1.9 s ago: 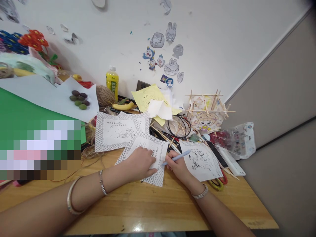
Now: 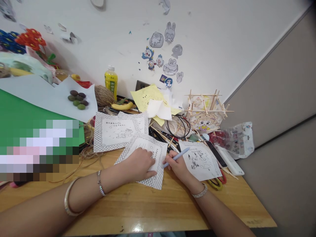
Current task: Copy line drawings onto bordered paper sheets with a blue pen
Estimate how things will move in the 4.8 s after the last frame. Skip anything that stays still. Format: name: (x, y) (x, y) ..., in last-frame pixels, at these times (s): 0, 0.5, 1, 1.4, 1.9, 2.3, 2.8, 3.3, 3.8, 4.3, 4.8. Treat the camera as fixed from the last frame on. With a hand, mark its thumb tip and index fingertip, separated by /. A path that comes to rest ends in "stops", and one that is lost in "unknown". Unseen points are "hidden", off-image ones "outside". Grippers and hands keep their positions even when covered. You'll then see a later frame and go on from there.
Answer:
light blue pen: (176, 157) (180, 156) (186, 158) (188, 156) (187, 157) (184, 160) (182, 160) (179, 163) stops
paper sheet with crosshatched border: (143, 161) (143, 159) (144, 160) (142, 164) (140, 173) (140, 172) stops
left hand: (156, 173)/(149, 167) (155, 172)/(151, 162) (150, 180)/(160, 162) (155, 174)/(157, 161) (150, 184)/(161, 171) (150, 189)/(161, 173) (149, 191)/(157, 184) (145, 193)/(161, 180) stops
right hand: (165, 157)/(170, 163) (171, 152)/(173, 160) (173, 152)/(173, 152) (177, 147)/(175, 152) (174, 149)/(172, 149) (169, 153)/(171, 157) (168, 156)/(168, 158) (164, 160)/(169, 169) (162, 164)/(169, 173) (164, 163)/(171, 172) (166, 161)/(172, 169)

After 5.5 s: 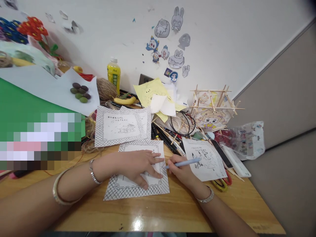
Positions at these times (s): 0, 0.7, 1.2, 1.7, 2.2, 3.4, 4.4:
right hand: (167, 160)/(172, 171) (166, 162)/(173, 171) (167, 161)/(175, 169) (170, 158)/(176, 168) (166, 166)/(174, 176) (169, 160)/(177, 169) (167, 164)/(175, 172)

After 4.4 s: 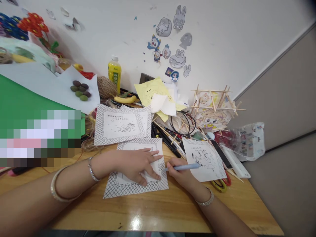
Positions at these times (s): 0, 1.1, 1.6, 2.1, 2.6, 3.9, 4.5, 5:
left hand: (145, 187)/(162, 181) (145, 187)/(161, 182) (144, 187)/(161, 182) (144, 187)/(161, 181) (144, 183)/(159, 179) (142, 182)/(158, 183) (142, 183)/(158, 183) (144, 177)/(159, 181)

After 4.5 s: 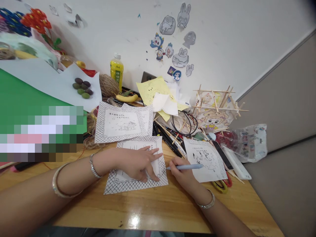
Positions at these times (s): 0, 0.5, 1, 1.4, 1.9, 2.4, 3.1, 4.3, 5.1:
light blue pen: (184, 167) (185, 168) (184, 172) (183, 174) (184, 175) (184, 172) (184, 166) (184, 166) (184, 173)
left hand: (143, 182)/(159, 183) (145, 176)/(160, 180) (144, 176)/(158, 182) (145, 176)/(159, 183) (145, 177)/(158, 183) (145, 176)/(158, 183) (146, 177)/(158, 183) (147, 178)/(159, 183) (152, 181)/(161, 186)
right hand: (170, 162)/(176, 172) (169, 164)/(175, 176) (164, 170)/(170, 179) (163, 173)/(171, 182) (164, 171)/(172, 181) (166, 168)/(174, 178) (171, 161)/(177, 171) (168, 163)/(173, 173) (165, 170)/(171, 181)

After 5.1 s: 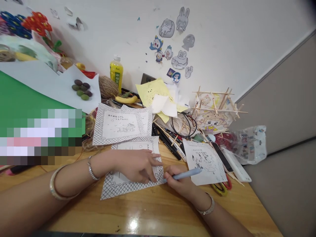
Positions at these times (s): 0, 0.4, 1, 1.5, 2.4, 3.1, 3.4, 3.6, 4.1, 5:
left hand: (150, 183)/(159, 189) (146, 184)/(159, 191) (145, 187)/(158, 189) (145, 188)/(159, 189) (146, 188)/(159, 184) stops
right hand: (164, 173)/(170, 183) (162, 176)/(170, 186) (164, 172)/(171, 183) (166, 168)/(173, 179) (167, 168)/(172, 178) (165, 169)/(172, 178) (166, 168)/(173, 177) (167, 165)/(174, 175) stops

